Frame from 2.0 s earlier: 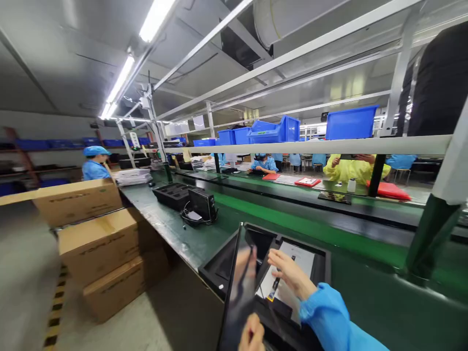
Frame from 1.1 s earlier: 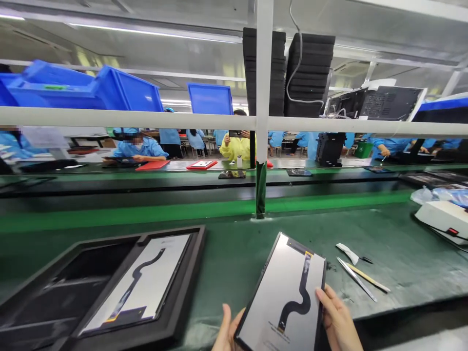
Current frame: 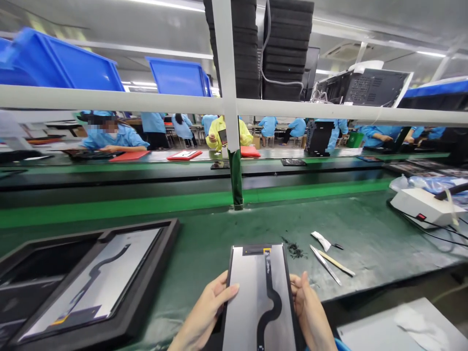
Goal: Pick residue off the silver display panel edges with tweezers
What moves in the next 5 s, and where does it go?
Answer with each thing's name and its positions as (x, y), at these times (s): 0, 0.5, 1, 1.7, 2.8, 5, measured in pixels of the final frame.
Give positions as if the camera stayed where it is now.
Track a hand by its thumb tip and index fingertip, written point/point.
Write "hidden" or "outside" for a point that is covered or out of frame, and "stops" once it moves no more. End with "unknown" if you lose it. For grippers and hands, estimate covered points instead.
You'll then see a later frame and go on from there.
silver display panel with ribbon cable: (260, 302) (260, 293) (257, 292) (253, 290) (248, 290) hidden
left hand: (242, 285)/(248, 269) (245, 276)/(248, 263) (243, 276)/(246, 263) (239, 267)/(240, 257) (233, 265)/(236, 256) unknown
right hand: (302, 270)/(277, 281) (301, 264)/(277, 276) (297, 266)/(274, 277) (297, 263)/(271, 272) (293, 268)/(269, 275) (269, 327)/(272, 345)

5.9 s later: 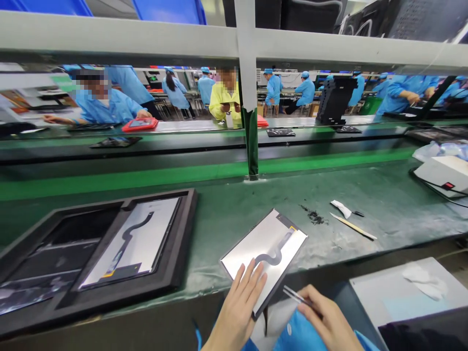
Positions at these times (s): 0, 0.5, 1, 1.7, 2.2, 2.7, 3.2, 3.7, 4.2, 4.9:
metal tweezers: (298, 297) (290, 300) (287, 301) (290, 304) (293, 298) (294, 296) (295, 296) (297, 300) (304, 295) (293, 307)
left hand: (239, 302)/(268, 274) (239, 304)/(268, 273) (239, 306)/(267, 274) (242, 303)/(268, 274) (242, 301)/(268, 274) (273, 330)/(269, 275) (281, 286)/(285, 289) (275, 285)/(283, 292) (276, 286)/(281, 279) (269, 284)/(272, 285)
right hand: (301, 298)/(297, 301) (292, 306)/(285, 301) (291, 306)/(283, 302) (290, 305)/(288, 315) (294, 299)/(291, 310) (295, 298)/(293, 308) (295, 300)/(292, 307) (295, 303)/(291, 310) (301, 299)/(295, 296) (292, 309)/(287, 310)

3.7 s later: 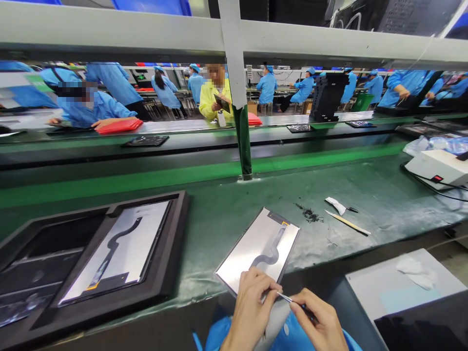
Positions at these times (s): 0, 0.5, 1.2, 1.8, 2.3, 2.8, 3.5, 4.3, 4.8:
metal tweezers: (293, 302) (300, 296) (290, 308) (286, 311) (284, 307) (285, 308) (301, 301) (322, 284) (337, 273)
left hand: (271, 287)/(280, 294) (273, 288)/(277, 281) (265, 287)/(267, 287) (270, 318)/(281, 300) (266, 322)/(271, 285) (245, 306)/(268, 282) (254, 306)/(273, 280) stops
right hand: (292, 304)/(288, 312) (298, 300)/(292, 297) (289, 310)/(284, 311) (284, 300)/(285, 319) (284, 304)/(294, 325) (287, 303)/(291, 323) (304, 296)/(303, 317) (323, 278)/(321, 297) (338, 272)/(334, 286)

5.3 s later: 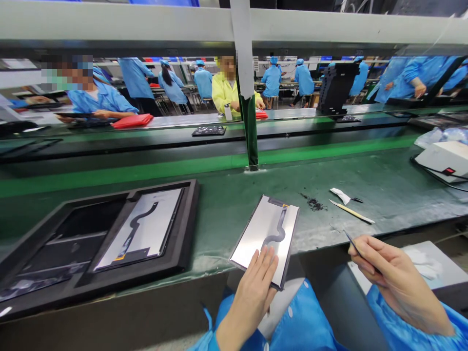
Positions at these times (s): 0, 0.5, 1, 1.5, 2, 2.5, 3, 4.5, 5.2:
metal tweezers: (355, 246) (300, 261) (294, 290) (296, 290) (298, 287) (294, 289) (297, 289) (328, 281) (340, 279)
left hand: (267, 280)/(279, 258) (275, 272)/(281, 283) (274, 270)/(282, 275) (280, 270)/(285, 279) (281, 275)/(288, 283) (275, 276)/(281, 284) (282, 284)/(287, 256) (292, 266)/(294, 244) (295, 263)/(294, 242)
right hand: (353, 242)/(351, 261) (301, 259)/(306, 276) (291, 289)/(299, 302) (294, 289)/(291, 306) (296, 287)/(294, 302) (295, 285)/(292, 299) (299, 283)/(298, 301) (330, 274)/(325, 291) (342, 272)/(335, 290)

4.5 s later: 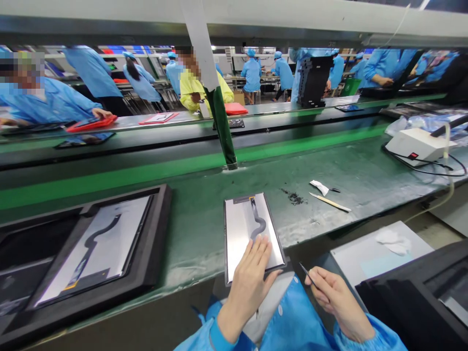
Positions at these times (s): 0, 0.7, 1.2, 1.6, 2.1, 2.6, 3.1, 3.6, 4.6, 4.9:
metal tweezers: (309, 275) (318, 273) (324, 273) (332, 268) (309, 243) (312, 238) (300, 262) (297, 269) (296, 268) (301, 268)
left hand: (274, 265)/(274, 243) (277, 261)/(275, 240) (278, 260)/(275, 239) (278, 260)/(275, 239) (295, 241)/(296, 229) (292, 211)/(295, 216) (266, 217)/(274, 200) (245, 277)/(246, 254) (239, 274)/(246, 253) (246, 273)/(249, 254)
right hand: (310, 268)/(307, 285) (320, 266)/(315, 283) (326, 266)/(320, 283) (334, 261)/(324, 274) (312, 243)/(311, 256) (316, 235)/(311, 249) (301, 265)/(298, 269) (300, 273)/(297, 276) (296, 273)/(296, 280) (300, 271)/(299, 277)

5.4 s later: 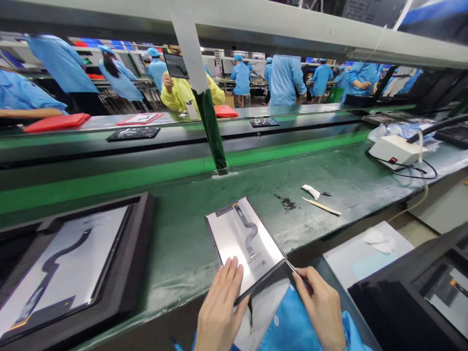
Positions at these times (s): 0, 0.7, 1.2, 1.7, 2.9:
right hand: (296, 274)/(293, 279) (295, 271)/(294, 281) (295, 268)/(298, 280) (296, 271)/(295, 279) (289, 274)/(299, 288)

